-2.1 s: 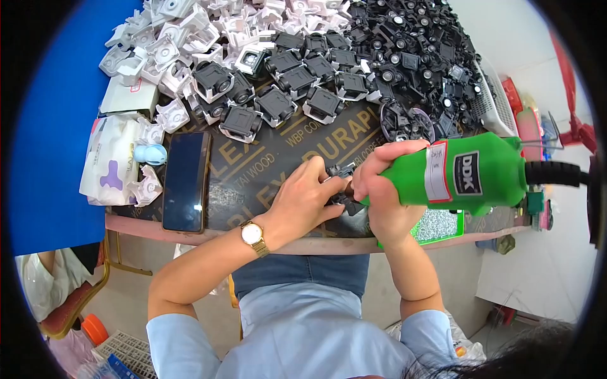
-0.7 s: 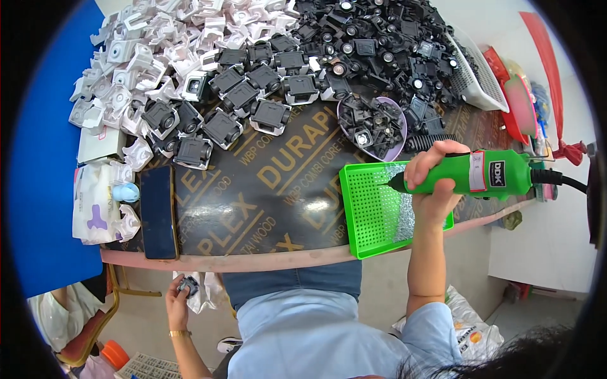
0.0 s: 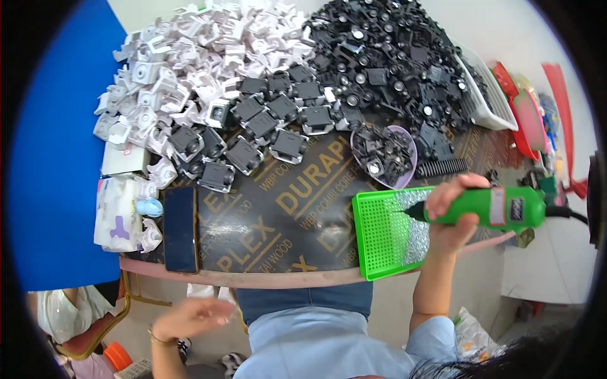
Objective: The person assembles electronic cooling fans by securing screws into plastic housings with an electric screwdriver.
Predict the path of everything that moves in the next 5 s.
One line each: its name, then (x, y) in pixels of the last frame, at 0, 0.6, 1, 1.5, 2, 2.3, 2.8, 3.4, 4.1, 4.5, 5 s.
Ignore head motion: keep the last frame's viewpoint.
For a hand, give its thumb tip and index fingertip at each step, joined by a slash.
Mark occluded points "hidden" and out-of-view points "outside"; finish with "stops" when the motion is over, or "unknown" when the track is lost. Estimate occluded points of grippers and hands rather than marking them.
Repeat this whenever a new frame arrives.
green electric screwdriver: (484, 208) (491, 229) (492, 229) (493, 230) (496, 242) (502, 249) (490, 223) (479, 213) (473, 195) (404, 139) (356, 131)
black and white fan housing: (317, 117) (319, 126) (314, 144) (312, 145) (312, 145) (319, 144) (338, 192) (327, 211) (330, 207) (332, 210) (328, 212)
black and white fan housing: (288, 145) (288, 145) (283, 159) (282, 168) stops
black and white fan housing: (244, 154) (244, 154) (241, 173) (228, 182) stops
black and white fan housing: (307, 92) hidden hidden hidden (309, 111) stops
left hand: (223, 325)/(228, 311) (328, 111)/(316, 78) (322, 130)/(314, 93) (322, 110)/(305, 82) (311, 126)/(301, 94) (315, 166)/(321, 140) (339, 220)/(339, 197) (315, 225)/(326, 199) (310, 218)/(335, 203) stops
right hand: (477, 224)/(464, 175) (481, 248)/(475, 199) (482, 250)/(474, 196) (485, 251)/(478, 199) (485, 262)/(480, 206) (495, 273)/(487, 214) (491, 251)/(467, 177) (479, 238)/(455, 168) (475, 219)/(434, 140) (340, 174)/(338, 121) (291, 185)/(307, 137)

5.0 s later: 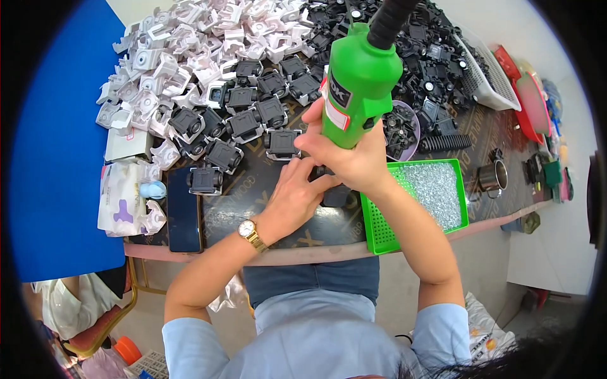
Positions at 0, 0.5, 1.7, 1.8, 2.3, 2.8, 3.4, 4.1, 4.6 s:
green electric screwdriver: (356, 93) (403, 85) (486, 141) (486, 137) (440, 104) (400, 89) (420, 95) (471, 136) (471, 136)
left hand: (316, 190)/(339, 179) (323, 193)/(345, 178) (324, 199)/(343, 176) (328, 201)/(343, 177) (330, 201)/(343, 178) (327, 198)/(342, 178) (324, 196)/(343, 178) stops
right hand: (292, 148)/(306, 103) (342, 102)/(348, 82) (464, 153)/(444, 108) (478, 158)/(435, 95) (382, 134)/(372, 80) (342, 130)/(341, 99) (344, 124)/(366, 91) (439, 143)/(431, 115) (438, 146)/(431, 117)

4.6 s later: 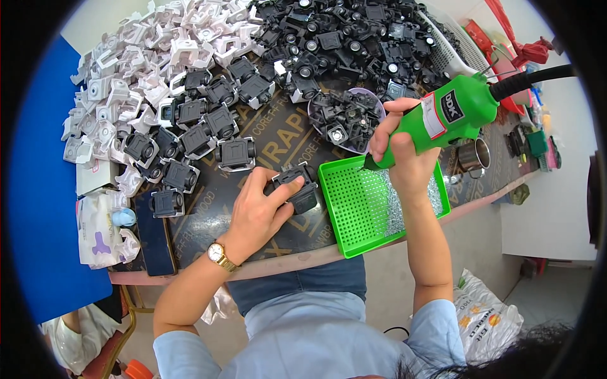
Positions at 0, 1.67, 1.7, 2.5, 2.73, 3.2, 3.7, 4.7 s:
green electric screwdriver: (437, 118) (376, 112) (371, 111) (434, 115) (430, 112) (403, 159) (370, 159) (449, 125)
left hand: (285, 206)/(300, 181) (296, 210)/(304, 186) (295, 210)/(304, 186) (293, 212)/(302, 186) (292, 212)/(301, 186) (296, 211)/(302, 185) (300, 209)/(300, 187) (279, 206)/(290, 186)
right hand: (396, 137)/(388, 102) (290, 150)/(309, 119) (289, 149)/(308, 118) (382, 128)/(387, 104) (391, 124)/(386, 97) (336, 217)/(313, 117) (280, 213)/(288, 136) (447, 139)/(396, 85)

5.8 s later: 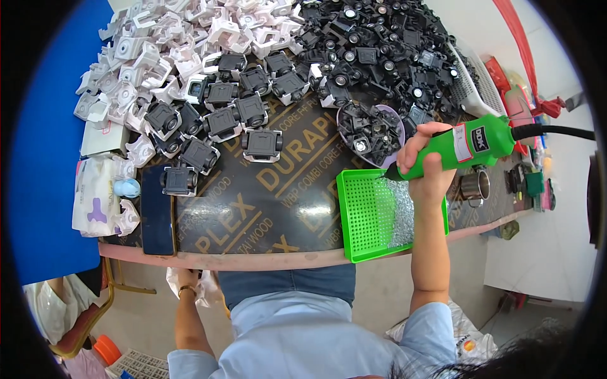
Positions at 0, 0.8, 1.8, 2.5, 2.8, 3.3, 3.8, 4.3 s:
green electric screwdriver: (457, 146) (461, 154) (486, 168) (397, 81) (357, 81) (278, 96) (301, 91) (306, 90)
black and white fan housing: (262, 145) (262, 145) (274, 182) (305, 186) (304, 188) (302, 192) (304, 192) (307, 197)
left hand: (196, 267)/(194, 263) (203, 284)/(200, 275) (270, 195)/(268, 172) (285, 199)/(313, 180) (284, 197)/(312, 179) (284, 196)/(308, 183) (285, 199)/(302, 184) (291, 202)/(308, 190)
right hand: (423, 154)/(425, 130) (419, 158)/(424, 133) (481, 184)/(453, 131) (318, 116)/(317, 78) (279, 147)/(290, 93) (247, 171)/(258, 135) (261, 152)/(270, 117) (263, 150)/(278, 121)

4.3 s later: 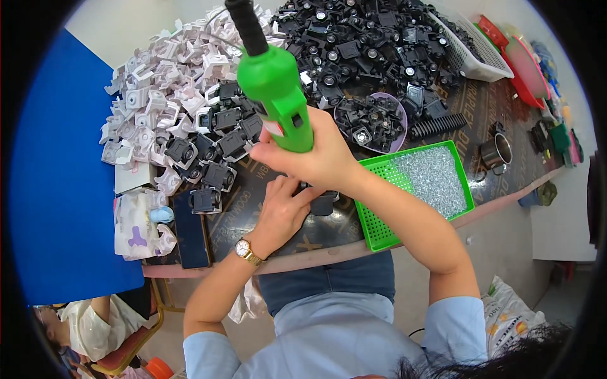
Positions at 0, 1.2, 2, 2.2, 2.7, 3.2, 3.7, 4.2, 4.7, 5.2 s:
green electric screwdriver: (278, 101) (446, 111) (455, 108) (412, 94) (385, 93) (343, 92) (367, 92) (453, 119) (450, 120) (446, 129)
left hand: (306, 205)/(319, 191) (310, 213)/(320, 184) (307, 211)/(325, 185) (308, 210)/(327, 185) (311, 211)/(328, 186) (311, 208)/(327, 184) (310, 206)/(326, 184) (310, 211)/(325, 186) (311, 212)/(325, 185) (318, 214)/(325, 187)
right hand: (253, 162)/(262, 134) (394, 130)/(400, 108) (404, 125)/(402, 96) (358, 135)/(338, 85) (315, 145)/(309, 104) (292, 157)/(294, 127) (308, 136)/(314, 111) (442, 142)/(410, 99) (433, 148)/(409, 109) (442, 167)/(391, 96)

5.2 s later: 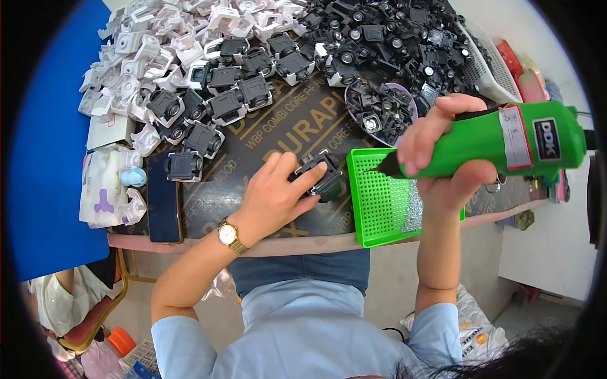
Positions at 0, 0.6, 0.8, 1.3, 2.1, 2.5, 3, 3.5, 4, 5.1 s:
green electric screwdriver: (488, 142) (438, 110) (442, 115) (413, 99) (497, 133) (478, 149) (475, 148) (465, 154) (401, 137) (466, 160)
left hand: (308, 198)/(322, 169) (309, 200)/(324, 169) (311, 199)/(324, 169) (312, 197)/(322, 169) (308, 198)/(318, 171) (305, 194)/(314, 167) (302, 195)/(316, 168) (309, 196)/(321, 169) (311, 197)/(320, 173) (312, 195)/(310, 185)
right hand: (485, 181)/(431, 91) (398, 163)/(357, 82) (382, 173)/(355, 92) (335, 142)/(338, 101) (470, 138)/(448, 98) (433, 150)/(441, 120) (427, 155)/(435, 122) (417, 210)/(366, 99) (342, 190)/(328, 107) (495, 202)/(418, 90)

